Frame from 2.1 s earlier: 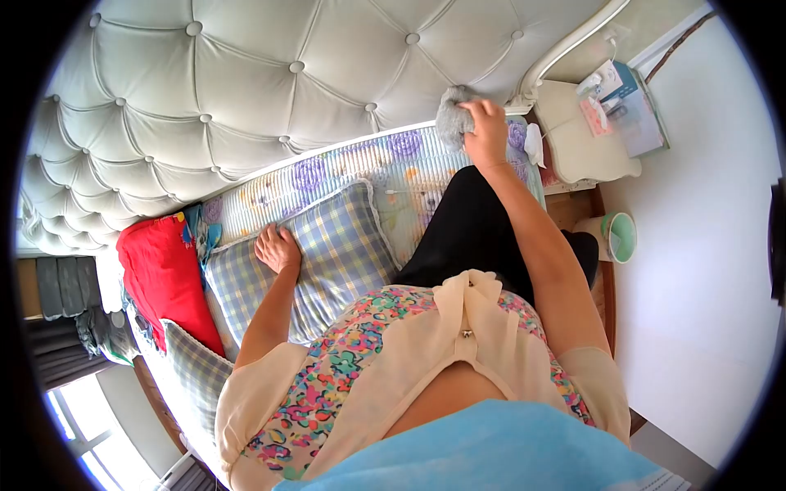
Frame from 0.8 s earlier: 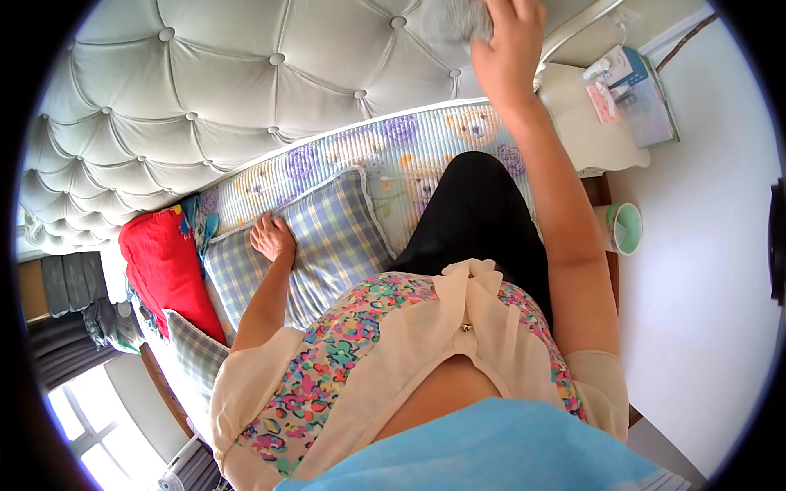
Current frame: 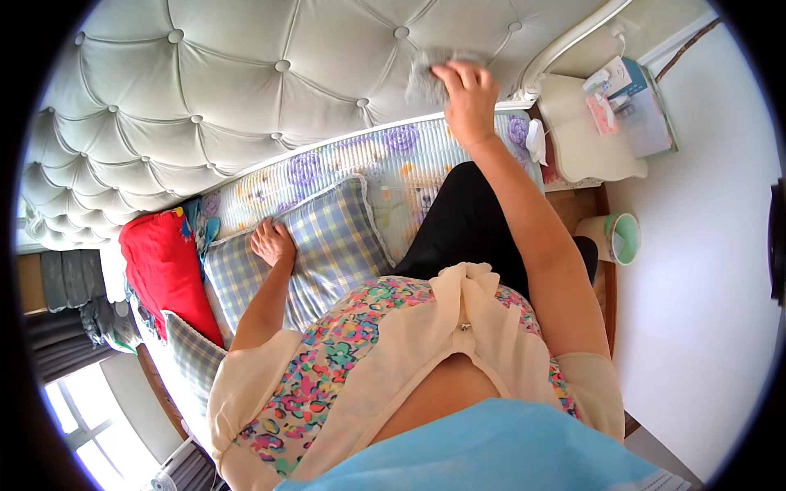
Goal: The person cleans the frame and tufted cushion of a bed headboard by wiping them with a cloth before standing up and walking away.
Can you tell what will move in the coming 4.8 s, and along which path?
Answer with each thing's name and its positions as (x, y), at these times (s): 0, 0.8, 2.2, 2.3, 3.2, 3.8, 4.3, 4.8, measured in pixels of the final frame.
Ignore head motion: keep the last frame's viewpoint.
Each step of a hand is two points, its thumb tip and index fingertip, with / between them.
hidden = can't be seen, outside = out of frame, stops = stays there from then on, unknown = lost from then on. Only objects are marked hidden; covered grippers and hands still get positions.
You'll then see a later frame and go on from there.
gray cleaning cloth: (435, 75) (473, 119) (283, 77) (311, 99) (297, 32) (291, 40) (294, 121) (276, 127)
right hand: (458, 91)/(439, 71) (486, 117)/(471, 109) (289, 80)/(269, 80) (318, 102)/(301, 101) (341, 42)/(287, 27) (333, 43)/(278, 30) (320, 111)/(283, 113) (277, 135)/(265, 134)

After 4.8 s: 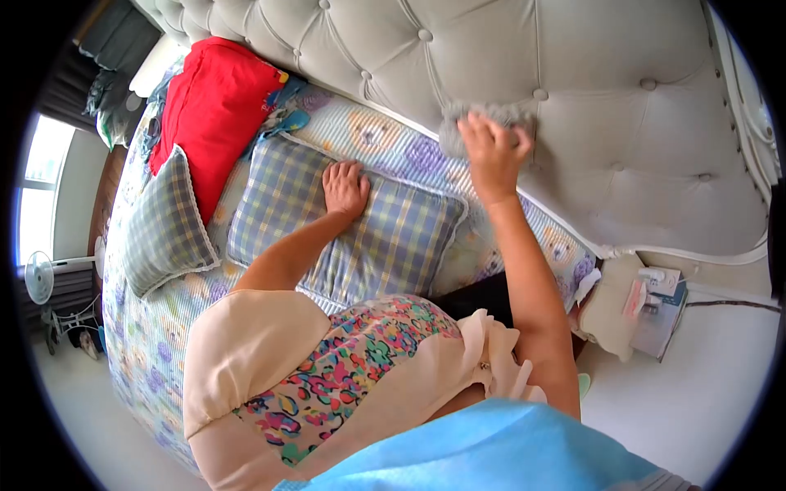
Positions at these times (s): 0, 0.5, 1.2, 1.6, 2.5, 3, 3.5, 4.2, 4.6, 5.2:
gray cleaning cloth: (476, 126) (496, 70) (550, 155) (590, 153) (532, 182) (555, 172) (632, 206) (594, 183) (563, 212) (579, 192)
right hand: (470, 131)/(463, 120) (508, 83)/(496, 61) (561, 173)/(548, 151) (598, 180)/(596, 142) (530, 188)/(523, 180) (563, 188)/(555, 168) (621, 208)/(630, 183) (592, 208)/(600, 185) (562, 230)/(566, 208) (577, 215)/(579, 197)

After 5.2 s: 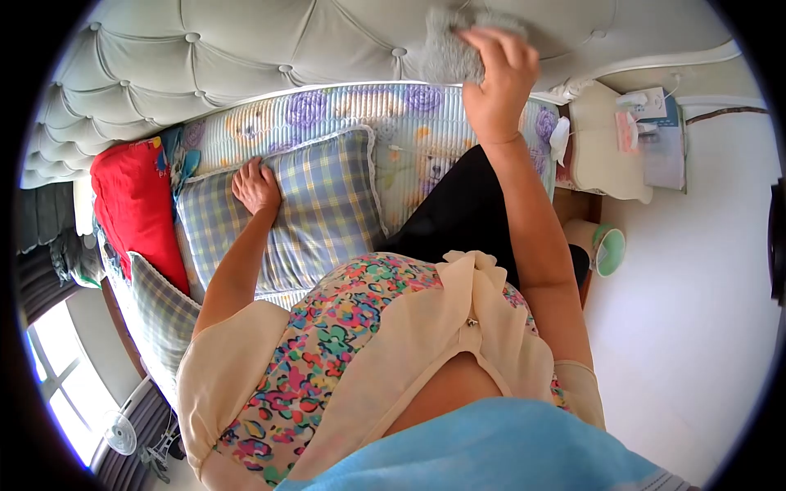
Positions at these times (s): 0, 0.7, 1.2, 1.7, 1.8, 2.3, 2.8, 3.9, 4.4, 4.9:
gray cleaning cloth: (457, 47) outside (567, 45) (531, 65) (569, 36) (563, 140) (605, 239) (564, 350) (540, 361) (521, 352)
left hand: (262, 166)/(257, 158) (262, 165)/(257, 157) (262, 165)/(256, 159) (263, 164)/(256, 158) (262, 165)/(256, 158) (264, 165)/(257, 157) (264, 166)/(258, 156) (545, 162)/(538, 160) (566, 300)/(561, 276) (535, 298)/(552, 288)
right hand: (474, 73)/(457, 52) (567, 32)/outside (569, 67)/(578, 31) (543, 86)/(540, 56) (572, 64)/(576, 29) (568, 152)/(562, 134) (621, 259)/(624, 236) (566, 362)/(580, 356) (541, 372)/(551, 358) (523, 356)/(528, 344)

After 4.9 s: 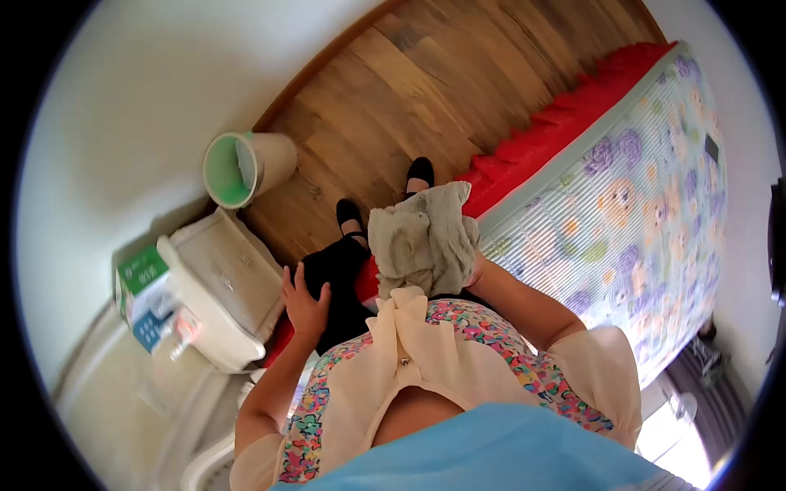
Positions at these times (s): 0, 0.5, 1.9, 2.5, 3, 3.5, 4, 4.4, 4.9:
gray cleaning cloth: (422, 241) (490, 253) hidden hidden hidden (759, 197) hidden hidden hidden
left hand: (322, 282)/(294, 258) (305, 275)/(297, 250) unknown
right hand: (435, 219)/(406, 221) (523, 226)/(486, 215) unknown

